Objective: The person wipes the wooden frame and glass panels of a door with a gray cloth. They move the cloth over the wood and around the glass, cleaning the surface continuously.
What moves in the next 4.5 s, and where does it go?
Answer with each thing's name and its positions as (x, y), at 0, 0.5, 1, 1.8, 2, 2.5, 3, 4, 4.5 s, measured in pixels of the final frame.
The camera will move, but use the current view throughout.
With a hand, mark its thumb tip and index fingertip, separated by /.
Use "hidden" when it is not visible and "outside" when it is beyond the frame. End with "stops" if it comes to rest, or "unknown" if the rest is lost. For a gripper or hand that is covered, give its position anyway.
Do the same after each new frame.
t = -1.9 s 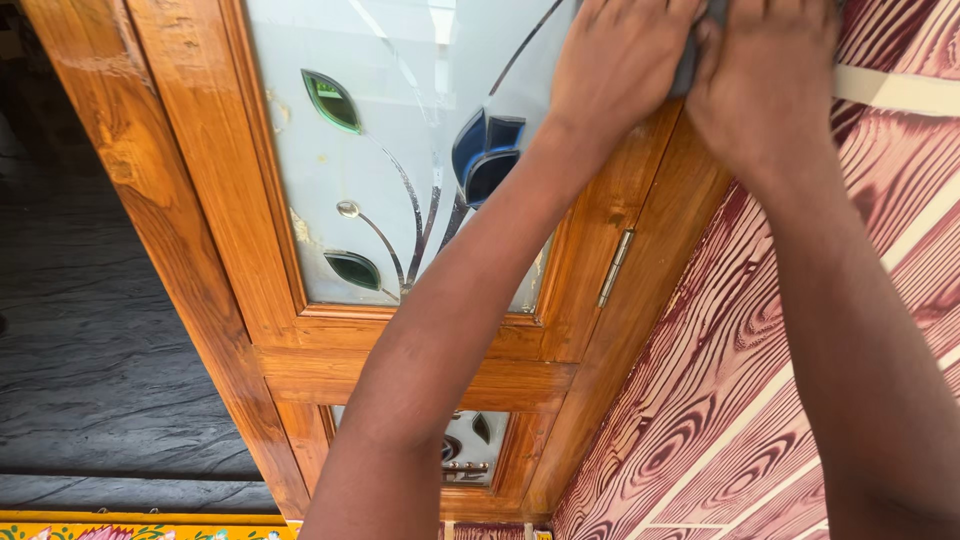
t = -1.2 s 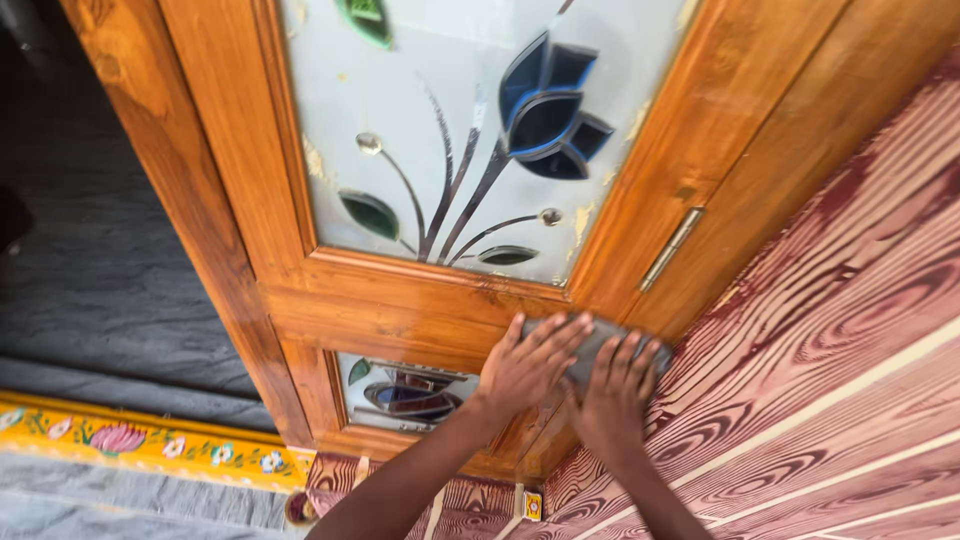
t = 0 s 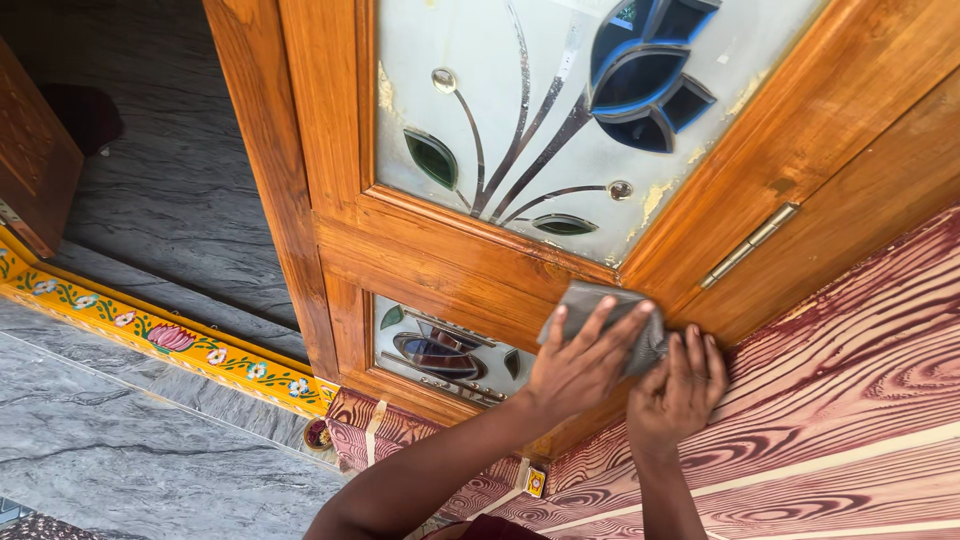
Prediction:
gray cloth: (607, 330) (566, 300) (319, 212) (592, 342) (556, 326) (363, 241) (520, 298) (357, 199) (415, 287)
left hand: (625, 360)/(639, 318) (527, 317)/(540, 279) (311, 230)/(283, 180) (572, 373)/(604, 338) (530, 357)/(554, 321) (365, 285)/(347, 236) (521, 344)/(508, 274) (358, 233)/(334, 173) (426, 318)/(386, 256)
right hand: (667, 358)/(675, 336) (584, 314)/(590, 304) (347, 254)/(350, 207) (569, 370)/(614, 343) (528, 358)/(570, 335) (372, 289)/(382, 244) (527, 336)/(555, 296) (360, 262)/(386, 205) (427, 330)/(438, 288)

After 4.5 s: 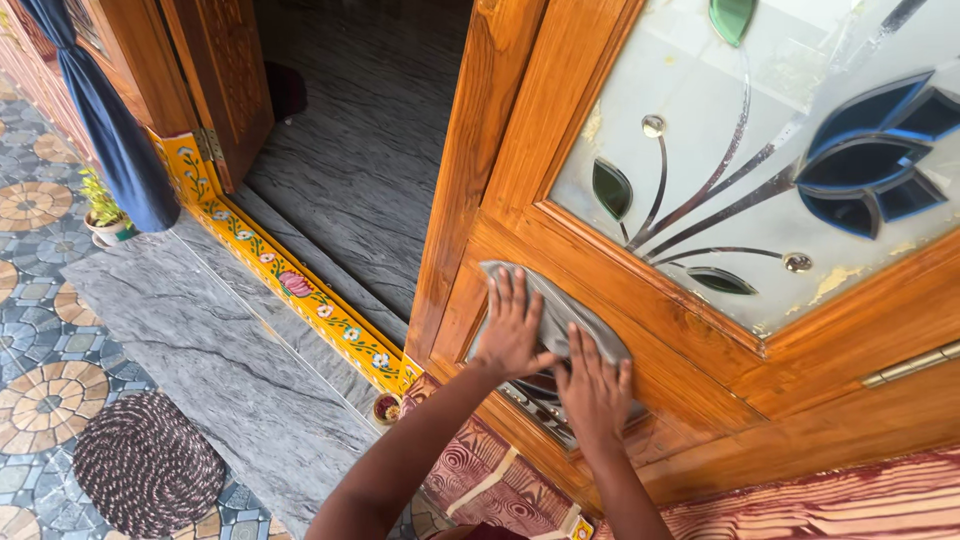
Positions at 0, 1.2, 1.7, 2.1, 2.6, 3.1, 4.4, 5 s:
gray cloth: (558, 322) (521, 230) (544, 254) (715, 367) (735, 353) (543, 232) (812, 455) (803, 390)
left hand: (564, 354)/(539, 286) (515, 252)/(506, 208) (537, 271)/(524, 227) (690, 378)/(717, 338) (706, 384)/(734, 340) (527, 256)/(526, 208) (855, 501)/(855, 443) (819, 439)/(840, 394)
right hand: (557, 366)/(577, 329) (505, 288)/(543, 246) (540, 315)/(565, 271) (718, 412)/(758, 397) (717, 380)/(779, 362) (536, 262)/(556, 226) outside (806, 467)/(845, 444)

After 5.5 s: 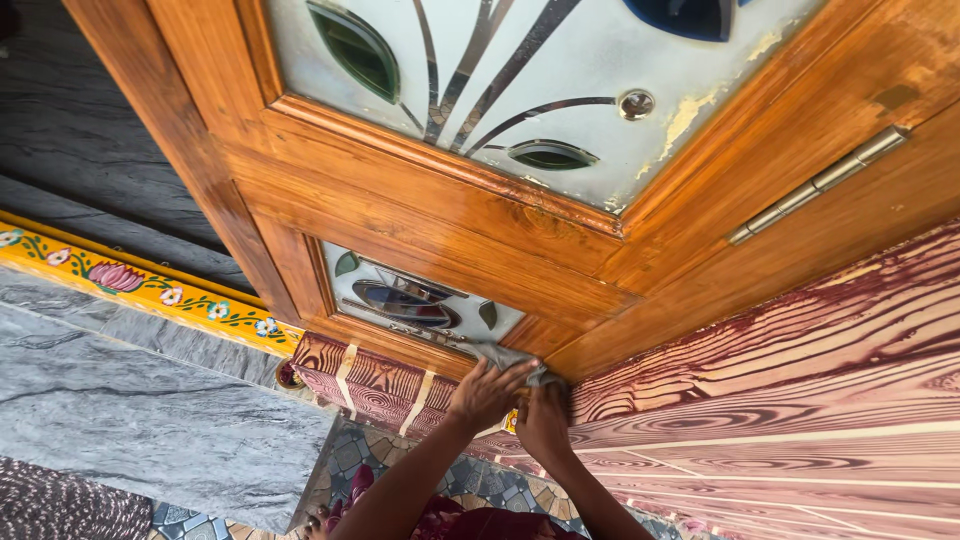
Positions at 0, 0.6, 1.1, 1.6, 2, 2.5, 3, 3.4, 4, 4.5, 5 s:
gray cloth: (518, 368) (576, 314) (485, 219) (266, 161) (281, 176) (561, 268) (544, 222) (351, 159) (254, 172) (297, 198) (533, 292)
left hand: (519, 397)/(532, 368) (599, 353)/(618, 307) (477, 270)/(480, 205) (280, 204)/(246, 139) (311, 216)/(272, 182) (534, 300)/(560, 254) (543, 265)/(556, 216) (345, 193)/(332, 119) (262, 206)/(238, 152) (293, 223)/(278, 179) (519, 326)/(545, 287)
right hand: (523, 398)/(536, 375) (596, 370)/(614, 345) (481, 261)/(523, 215) (264, 198)/(295, 155) (297, 212)/(297, 182) (560, 296)/(596, 280) (552, 273)/(624, 239) (373, 221)/(403, 166) (267, 207)/(259, 166) (327, 228)/(324, 201) (540, 312)/(611, 294)

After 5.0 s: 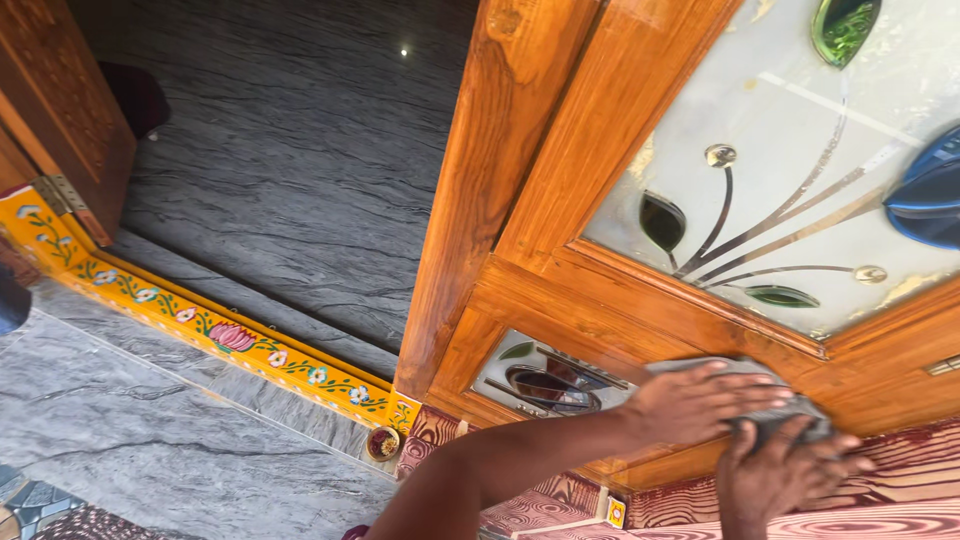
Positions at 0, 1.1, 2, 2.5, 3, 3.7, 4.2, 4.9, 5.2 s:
gray cloth: (742, 402) (512, 279) (466, 351) (606, 381) (606, 386) (525, 396) (578, 373) (597, 393) (608, 396)
left hand: (740, 432)/(781, 401) (505, 303)/(496, 262) (468, 393)/(449, 340) (588, 392)/(595, 355) (559, 382)/(612, 375) (503, 430)/(522, 393) (545, 394)/(571, 365) (551, 406)/(588, 389) (561, 403)/(605, 389)
right hand: (746, 421)/(807, 411) (510, 295)/(522, 263) (485, 368)/(467, 343) (626, 409)/(622, 380) (609, 402)/(639, 386) (559, 423)/(551, 394) (583, 397)/(589, 374) (613, 428)/(608, 404) (607, 427)/(628, 394)

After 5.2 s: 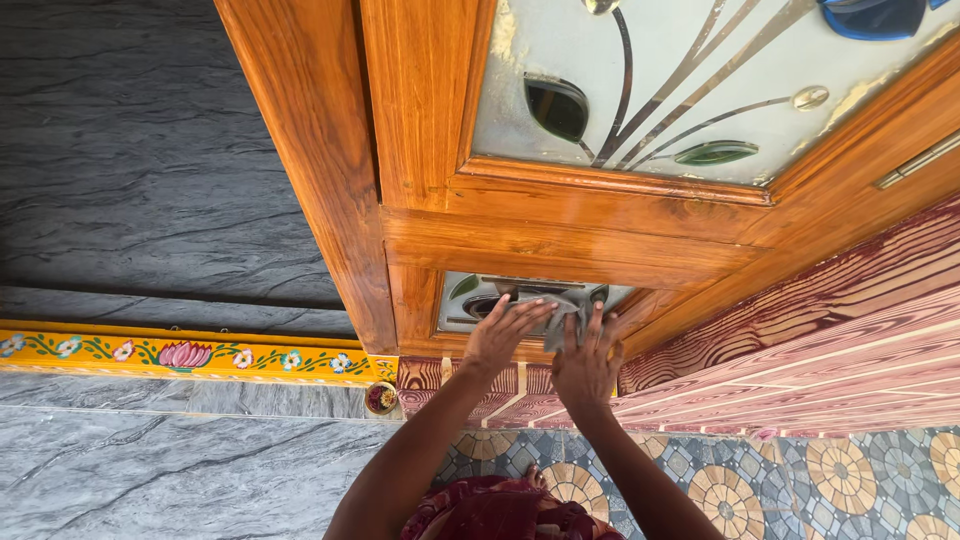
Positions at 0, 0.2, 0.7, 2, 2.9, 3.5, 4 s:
gray cloth: (555, 318) (524, 321) (478, 316) (453, 311) (656, 339) (923, 196) (649, 365)
left hand: (511, 339)/(550, 312) (473, 339)/(512, 315) (446, 338)/(470, 309) (424, 345)/(432, 313) (601, 373)/(626, 346) (790, 263)/(872, 219) (575, 369)/(623, 366)
right hand: (561, 350)/(574, 311) (531, 358)/(551, 316) (511, 352)/(504, 310) (462, 327)/(446, 301) (632, 368)/(652, 343) (867, 220)/(948, 188) (616, 366)/(641, 352)

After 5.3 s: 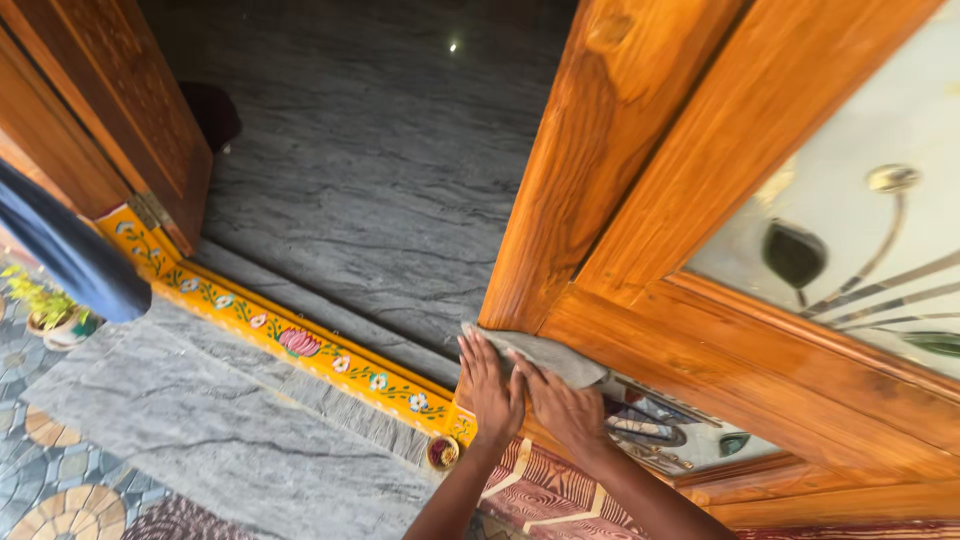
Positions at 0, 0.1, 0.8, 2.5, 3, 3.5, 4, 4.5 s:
gray cloth: (537, 357) (551, 346) (590, 285) outside (615, 225) (765, 321) outside (707, 371)
left hand: (517, 369)/(480, 336) (536, 354)/(501, 315) (604, 309)/(577, 250) unknown
right hand: (533, 380)/(516, 347) (552, 372)/(539, 336) (602, 342)/(605, 315) outside (609, 271)/(608, 220) (751, 357)/(774, 321) outside (694, 390)/(754, 364)

